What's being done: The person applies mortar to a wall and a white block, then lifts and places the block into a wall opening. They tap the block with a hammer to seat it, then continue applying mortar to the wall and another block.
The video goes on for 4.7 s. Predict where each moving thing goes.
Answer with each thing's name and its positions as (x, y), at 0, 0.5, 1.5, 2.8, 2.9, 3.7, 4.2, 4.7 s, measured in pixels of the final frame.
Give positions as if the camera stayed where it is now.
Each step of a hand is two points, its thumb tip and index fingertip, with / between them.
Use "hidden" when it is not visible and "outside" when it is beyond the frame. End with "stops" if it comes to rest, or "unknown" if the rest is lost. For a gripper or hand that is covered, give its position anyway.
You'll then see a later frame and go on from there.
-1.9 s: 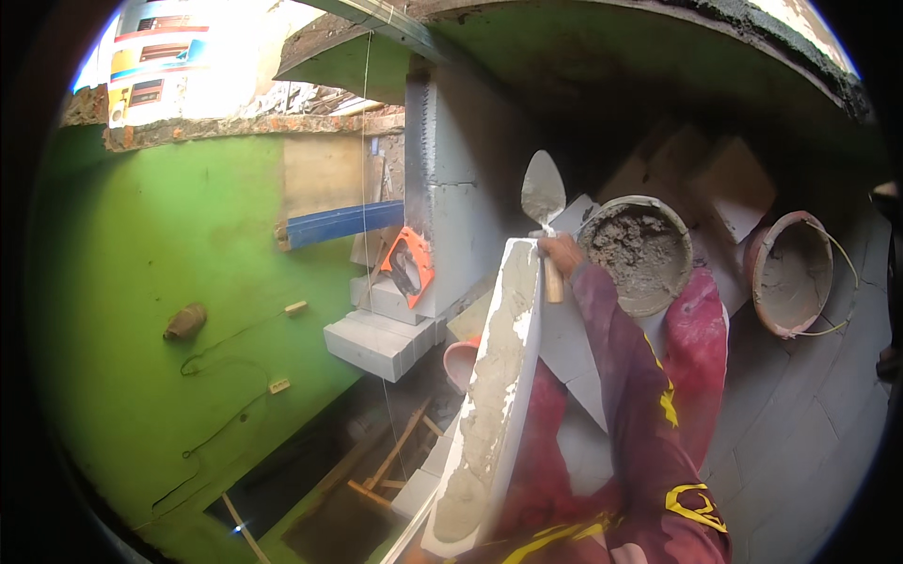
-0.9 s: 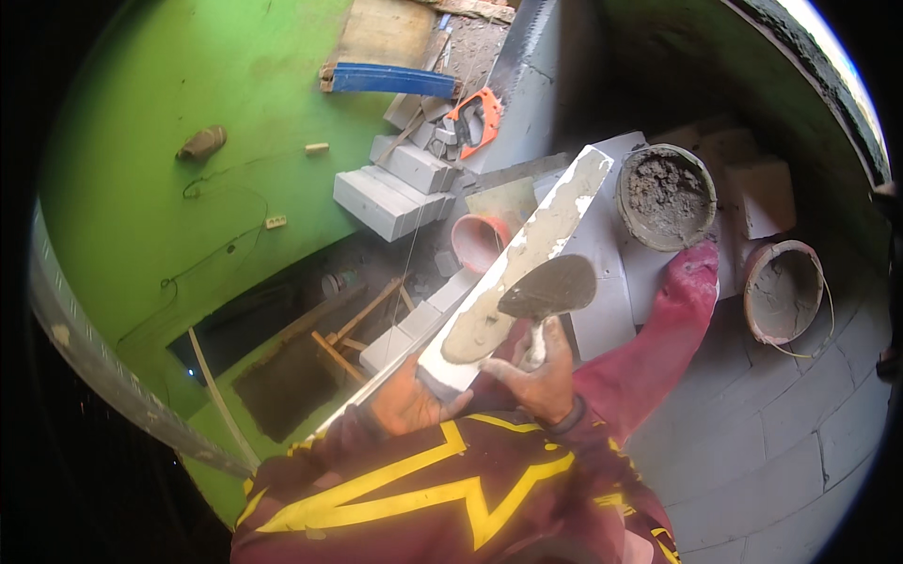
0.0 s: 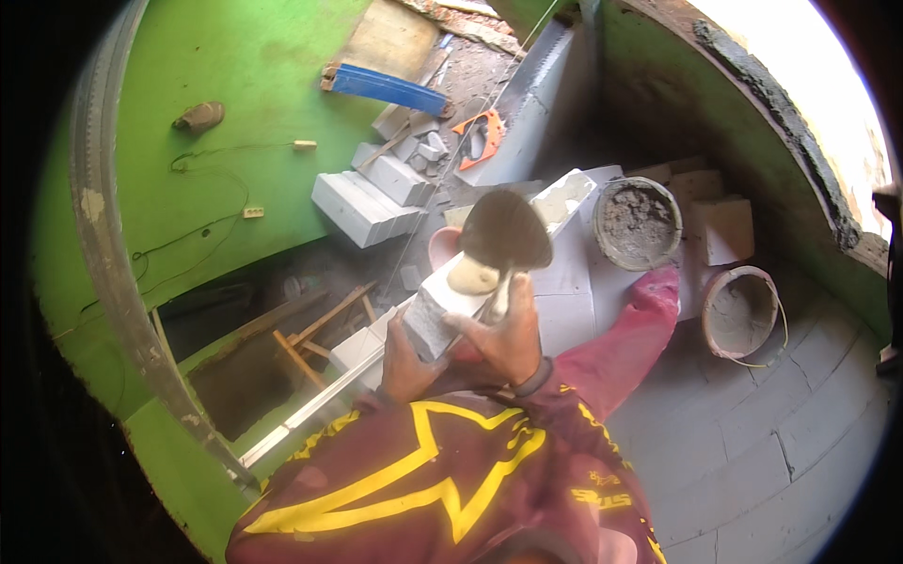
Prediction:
wooden-handled mortar trowel: (505, 251) (728, 300) (726, 309) (721, 294) (675, 278) (337, 292) (402, 299) (522, 271)
long white concrete block: (487, 278) (502, 238) (462, 221) (498, 226) (484, 230) (468, 216) (494, 218) (467, 209)
left hand: (453, 356)/(408, 304) (455, 330)/(409, 269) (373, 317)/(321, 271) (440, 299)/(394, 254) (444, 298)/(397, 252) (457, 298)/(406, 260) (460, 298)/(409, 258) (452, 290)/(411, 253)
right hand: (456, 312)/(500, 266) (700, 320)/(705, 318) (705, 324)/(708, 329) (699, 347)/(688, 336) (672, 341)/(660, 327) (465, 284)/(450, 264) (505, 278)/(473, 256) (593, 279)/(584, 257)

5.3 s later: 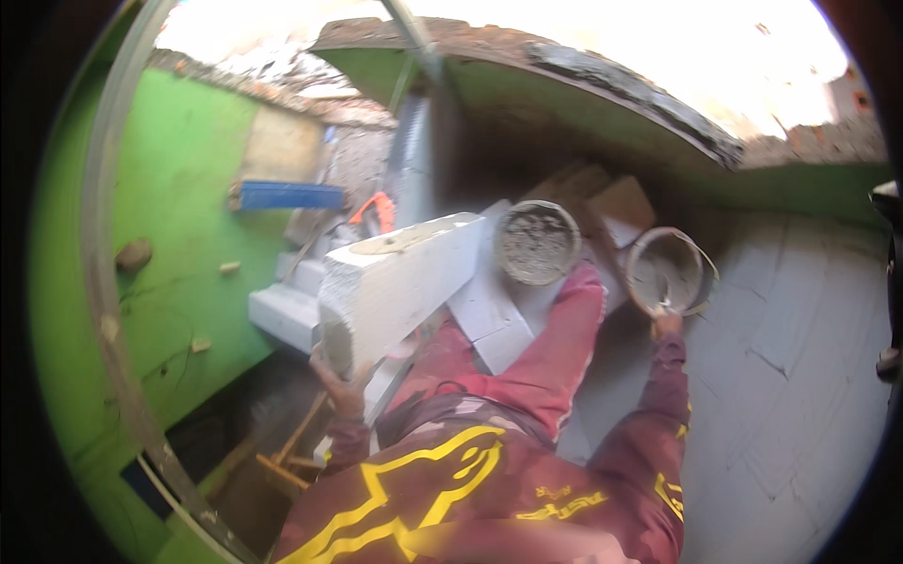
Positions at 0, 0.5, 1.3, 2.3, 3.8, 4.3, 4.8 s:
wooden-handled mortar trowel: (662, 292) (642, 290) stops
long white concrete block: (402, 282) (409, 259) (449, 228) (474, 249) (637, 63) (633, 71) (633, 80)
left hand: (369, 364)/(323, 341) (387, 331)/(339, 312) (416, 314)/(359, 282) (415, 377)/(362, 348) (575, 42)/(597, 0) (575, 45)/(598, 6) (537, 38)/outside
right hand: (655, 309)/(660, 312) (419, 381)/(402, 366) (430, 310)/(421, 297) (427, 302)/(421, 292) (732, 115)/(717, 75) (724, 116)/(709, 76) (737, 129)/(724, 85)

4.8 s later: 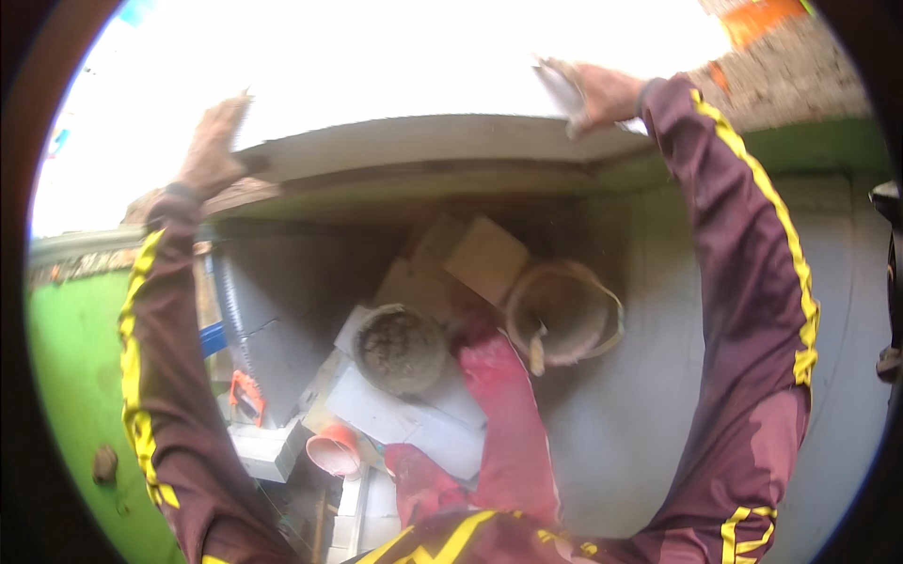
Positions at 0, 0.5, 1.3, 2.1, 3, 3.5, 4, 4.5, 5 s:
long white concrete block: (416, 124) (460, 137) (426, 145) (456, 111) (348, 171) stops
left hand: (261, 161)/(252, 89) (263, 156)/(258, 82) (271, 151)/(262, 82) (266, 166)/(265, 83) (399, 482)/(397, 474) (401, 544)/(404, 546) (389, 517)/(394, 518) (401, 563)/outside outside
right hand: (580, 129)/(543, 65) (622, 133)/(589, 63) (644, 126)/(593, 62) (624, 128)/(592, 70) (473, 418)/(478, 416) (446, 412)/(444, 406) (427, 386)/(440, 375) (403, 373)/(403, 359) (343, 409)/(340, 399)

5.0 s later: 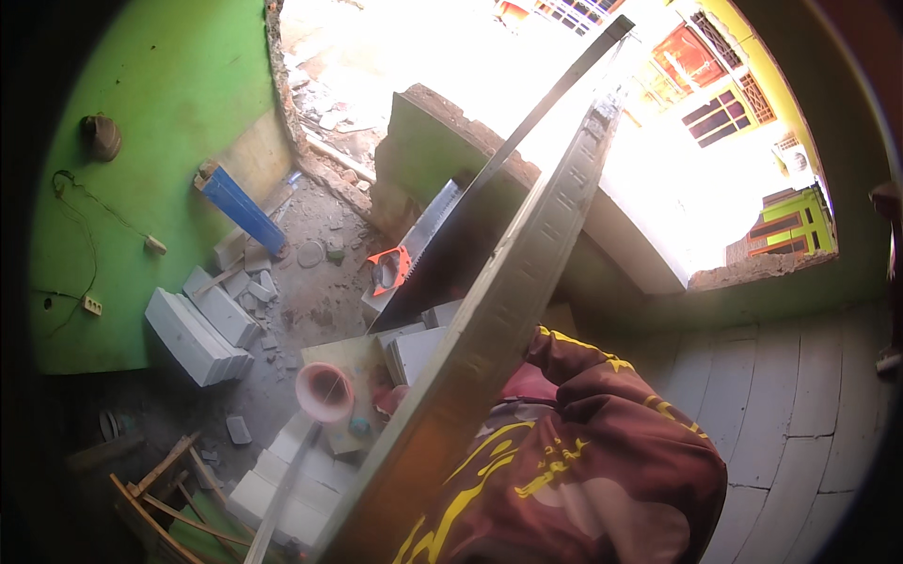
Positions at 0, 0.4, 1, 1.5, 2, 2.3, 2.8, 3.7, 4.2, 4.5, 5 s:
long white concrete block: (649, 226) (649, 226) (649, 226) (649, 226) (644, 249) (643, 248) (644, 253) (616, 236) (611, 225) stops
orange-handled claw hammer: (327, 522) (348, 483) (391, 403) (549, 273) (543, 223) hidden hidden (682, 249) (627, 191) (589, 158) (586, 161)
left hand: (273, 515)/(262, 517) (302, 528)/(288, 528) (394, 416)/(376, 405) (578, 257)/(572, 248) (605, 227)/(623, 200) (608, 226)/(628, 202) (607, 225)/(625, 202) (620, 233)/(634, 211) (631, 228)/(637, 212) (635, 218)/(637, 211) (635, 220)/(637, 214)
right hand: (483, 329)/(480, 323) (473, 356)/(474, 351) (433, 429)/(416, 400) (522, 310)/(523, 309) (516, 219)/(511, 217) (512, 200)/(514, 198) (521, 197)/(514, 195) (688, 274)/(676, 270) (609, 141)/(601, 134) (594, 133)/(582, 124) (606, 154)/(593, 153)

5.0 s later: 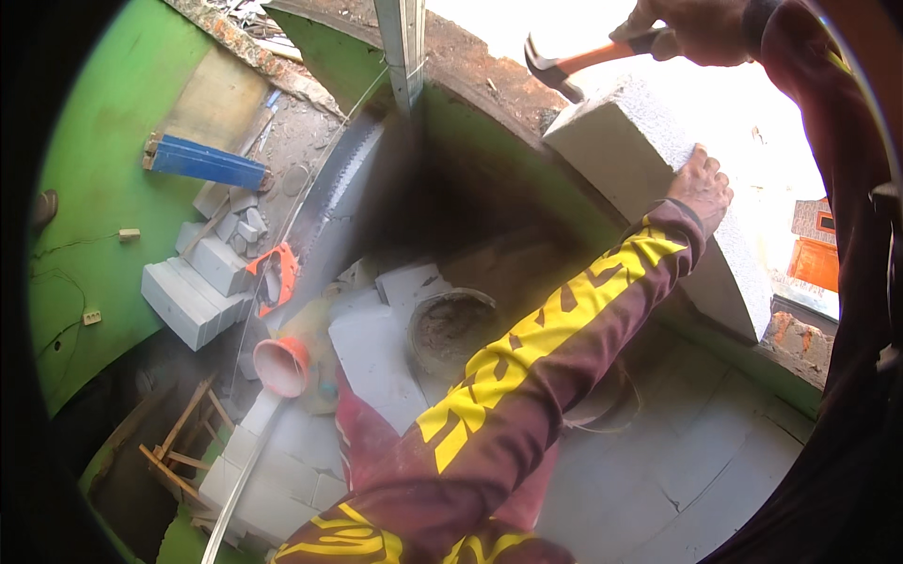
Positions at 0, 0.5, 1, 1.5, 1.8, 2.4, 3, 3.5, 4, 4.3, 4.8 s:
long white concrete block: (663, 190) (686, 222) (718, 259) (668, 217) (661, 218) (657, 207) (671, 227) (669, 228) (673, 238) (669, 230) (675, 220)
orange-handled claw hammer: (593, 58) (638, 34) (812, 327) (843, 326) (777, 263) (792, 321) (775, 344) (750, 344) (770, 373) (764, 361) (730, 264)
left hand: (712, 200)/(719, 187) (682, 221)/(713, 185) (697, 108)/(687, 58) (582, 65)/(557, 63) (603, 70)/(570, 66) (554, 66)/(554, 41) (578, 53)/(553, 54) (574, 54)/(553, 56) (593, 60)/(567, 59) (578, 63)/(558, 55) (584, 67)/(570, 62)
right hand: (660, 45)/(624, 38) (723, 105)/(700, 78) (788, 388)/(794, 368) (811, 315)/(805, 294) (760, 318)/(755, 298) (768, 354)/(767, 338) (747, 356)/(749, 355) (730, 371)/(725, 374) (745, 390)/(738, 393) (743, 385)/(735, 385) (733, 310)/(729, 304)

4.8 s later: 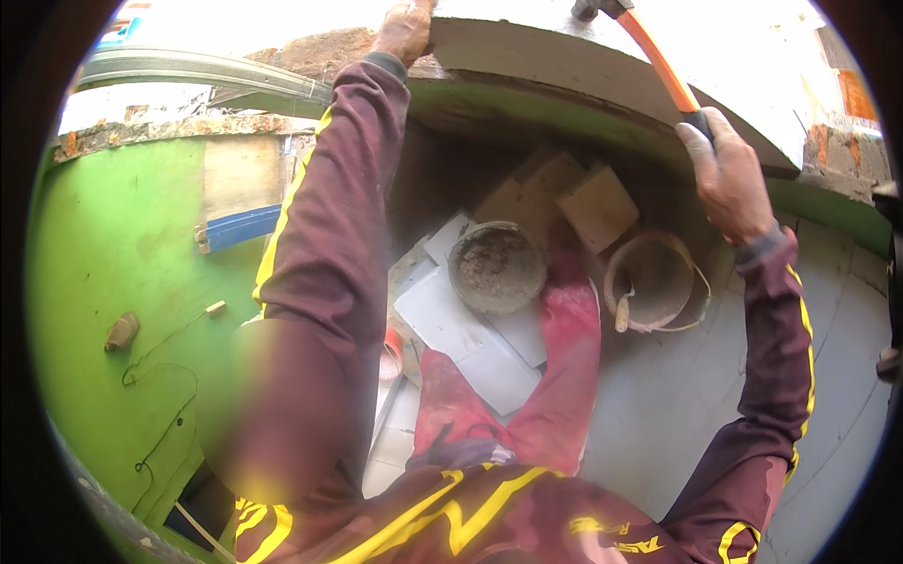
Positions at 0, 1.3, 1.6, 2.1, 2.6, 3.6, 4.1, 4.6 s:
long white concrete block: (614, 63) (611, 56) (616, 69) (620, 69) (625, 66) (622, 61) (624, 81) (605, 58)
orange-handled claw hammer: (660, 68) (703, 47) (808, 148) (793, 186) (754, 90) (630, 211) (600, 315) (728, 48)
left hand: outside (432, 30)/(433, 4) (419, 33)/(413, 8) (400, 4)/(409, 22) (425, 17)/(411, 20) outside/(440, 15) (430, 6)/outside outside/(415, 7)
right hand: (696, 120)/(697, 118) (726, 135)/(722, 130) (783, 205)/(785, 202) (778, 229)/(777, 233) (758, 184)/(752, 177) (626, 279)/(624, 271) (597, 368)/(598, 358) (690, 112)/(702, 75)

